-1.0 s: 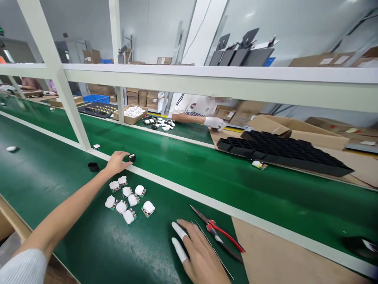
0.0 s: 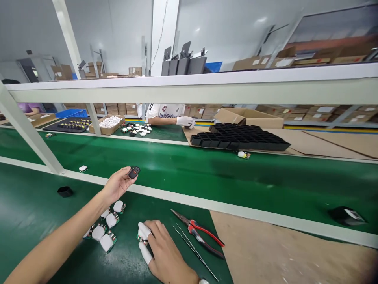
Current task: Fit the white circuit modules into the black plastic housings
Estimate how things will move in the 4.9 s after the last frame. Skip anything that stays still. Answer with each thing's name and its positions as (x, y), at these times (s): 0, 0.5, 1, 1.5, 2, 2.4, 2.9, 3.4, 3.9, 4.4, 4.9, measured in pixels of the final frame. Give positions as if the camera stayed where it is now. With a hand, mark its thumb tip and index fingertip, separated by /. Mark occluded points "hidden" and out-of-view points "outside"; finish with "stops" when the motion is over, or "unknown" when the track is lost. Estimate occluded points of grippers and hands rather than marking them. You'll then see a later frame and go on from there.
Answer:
black plastic housing with white module: (134, 172) (140, 178) (144, 193) stops
white circuit module: (142, 234) (142, 234) (142, 233) (146, 233) (150, 232) (154, 257) (154, 261) (142, 266) (141, 266) (143, 268) (144, 261)
black plastic housing: (65, 191) (65, 191) (65, 191) (65, 191) (84, 202) (105, 215) (135, 253) (137, 263) stops
white circuit module: (83, 168) (83, 168) (83, 168) (132, 195) (135, 217) stops
left hand: (131, 168)/(130, 170) (136, 172)/(136, 174) (125, 176)/(123, 164) (134, 198)/(137, 187) (81, 189)/(77, 179) (106, 221)/(112, 206) (142, 282)/(142, 228) (139, 275)/(143, 234) (139, 271)/(141, 235) (140, 274)/(144, 238) (139, 272)/(145, 250)
right hand: (147, 242)/(138, 228) (149, 245)/(140, 231) (149, 243)/(139, 230) (150, 238)/(142, 221) (149, 240)/(150, 227) (150, 265)/(147, 236) (164, 280)/(158, 249) (155, 279)/(141, 259) (150, 276)/(138, 258) (152, 279)/(145, 274) (150, 277)/(140, 261)

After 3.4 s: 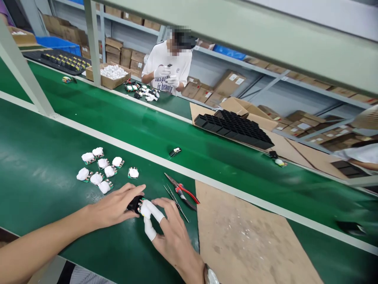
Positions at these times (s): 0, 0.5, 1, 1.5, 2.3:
white circuit module: (144, 207) (142, 207) (143, 209) (143, 204) (148, 200)
black plastic housing: (135, 204) (135, 205) (136, 206) (134, 205) (145, 205)
left hand: (137, 212)/(146, 185) (136, 210)/(146, 186) (137, 211)/(148, 188) (136, 210)/(144, 197) (144, 205)/(142, 202)
right hand: (153, 216)/(147, 203) (149, 214)/(141, 202) (150, 216)/(144, 212) (147, 215)/(141, 204) (157, 207)/(156, 191)

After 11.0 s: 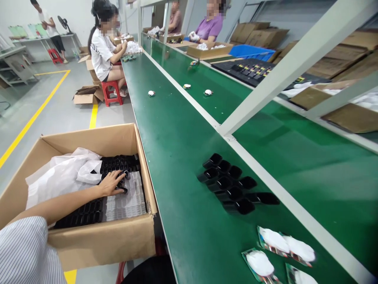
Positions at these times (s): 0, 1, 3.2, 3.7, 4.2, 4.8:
white circuit module: (151, 93) (151, 93) (151, 93) (152, 91) (333, 268) hidden
left hand: (123, 191)/(127, 177) (127, 186)/(127, 178) (160, 97)/(156, 91) (158, 88)/(154, 87) (341, 283)/(354, 250) outside

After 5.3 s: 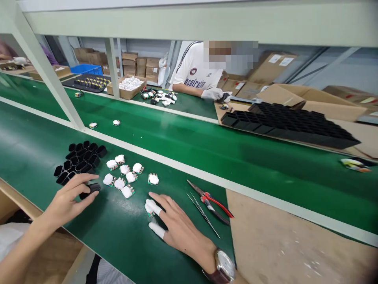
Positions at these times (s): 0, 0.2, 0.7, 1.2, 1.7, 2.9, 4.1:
white circuit module: (150, 207) (155, 211) (159, 211) (154, 217) (152, 217) hidden hidden
black plastic housing: (92, 189) (133, 212) (145, 213) (143, 214) (143, 216) (155, 194) (166, 145)
white circuit module: (116, 122) (116, 122) (116, 122) (116, 122) (116, 122) (116, 122) (161, 137)
left hand: (98, 193)/(95, 196) (133, 216)/(137, 211) (147, 221)/(154, 197) (145, 219)/(152, 196) (145, 220)/(153, 198) (148, 193)/(144, 190) (180, 142)/(180, 137)
right hand: (153, 220)/(149, 204) (160, 222)/(159, 211) (167, 220)/(161, 206) (165, 227)/(156, 216) (166, 229)/(155, 225) (169, 216)/(163, 204) (164, 221)/(162, 216)

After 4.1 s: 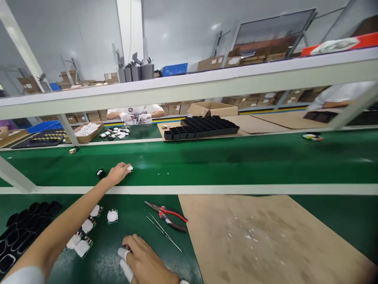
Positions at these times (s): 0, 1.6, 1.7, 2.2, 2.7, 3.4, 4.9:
white circuit module: (129, 168) (69, 259) (68, 258) (59, 241) (28, 254) (19, 261) (48, 251)
black plastic housing: hidden (81, 253) (99, 251) (107, 250) (108, 251) (102, 255) (106, 260)
left hand: (129, 170)/(130, 166) (85, 268)/(75, 272) (104, 267)/(98, 264) (111, 265)/(112, 228) (112, 265)/(114, 239) (104, 262)/(107, 230) (106, 267)/(111, 233)
right hand: (128, 267)/(123, 260) (133, 252)/(119, 238) (135, 250)/(120, 237) (126, 248)/(119, 233) (123, 254)/(113, 242) (120, 262)/(106, 244) (117, 264)/(113, 247)

